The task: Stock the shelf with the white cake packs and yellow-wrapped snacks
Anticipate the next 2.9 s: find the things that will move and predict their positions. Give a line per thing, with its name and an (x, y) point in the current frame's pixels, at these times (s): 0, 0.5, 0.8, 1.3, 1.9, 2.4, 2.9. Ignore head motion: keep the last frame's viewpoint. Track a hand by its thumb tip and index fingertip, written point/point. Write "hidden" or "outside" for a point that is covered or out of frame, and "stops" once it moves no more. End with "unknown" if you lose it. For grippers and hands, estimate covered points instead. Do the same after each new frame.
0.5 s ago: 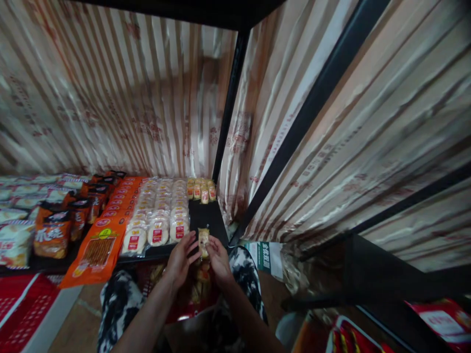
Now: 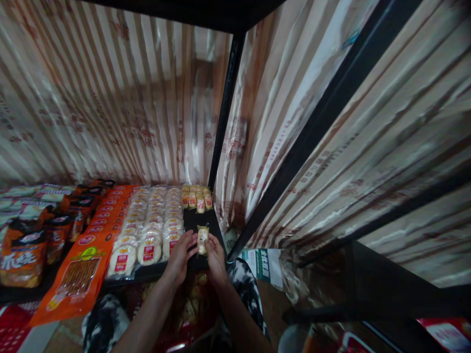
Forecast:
small yellow-wrapped snack with red label: (202, 240) (202, 229) (202, 232) (198, 235) (192, 242) (199, 232) (196, 219)
left hand: (191, 236)/(194, 232) (200, 233)/(199, 228) (203, 233)/(201, 227) (202, 237)/(201, 230) (196, 234)/(194, 239) (197, 222)/(197, 233) (193, 221)/(193, 220)
right hand: (204, 239)/(204, 234) (204, 233)/(205, 228) (207, 232)/(205, 228) (203, 236)/(207, 224) (199, 242)/(195, 229) (200, 240)/(201, 229) (199, 232)/(198, 223)

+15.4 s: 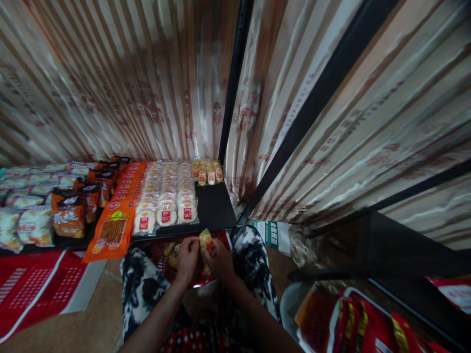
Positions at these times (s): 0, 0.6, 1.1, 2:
small yellow-wrapped snack with red label: (207, 242) (212, 218) (213, 199) (205, 181)
left hand: (196, 241)/(199, 241) (205, 229)/(208, 224) (211, 208)/(212, 203) (212, 189)/(213, 183)
right hand: (205, 249)/(207, 245) (210, 224)/(214, 219) (215, 210)/(213, 203) (210, 194)/(208, 186)

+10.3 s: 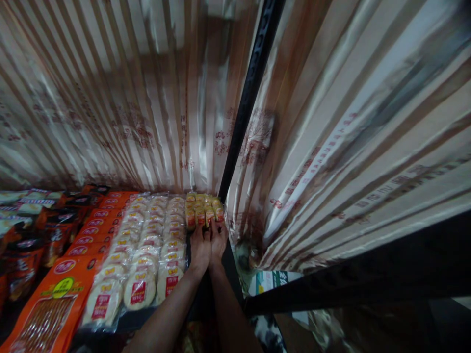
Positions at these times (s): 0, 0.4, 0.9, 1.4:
left hand: (205, 233)/(205, 224) (205, 234)/(205, 226) (207, 234)/(211, 227) (225, 304)/(225, 282)
right hand: (211, 233)/(209, 220) (212, 233)/(210, 220) (211, 232)/(208, 222) (218, 294)/(215, 278)

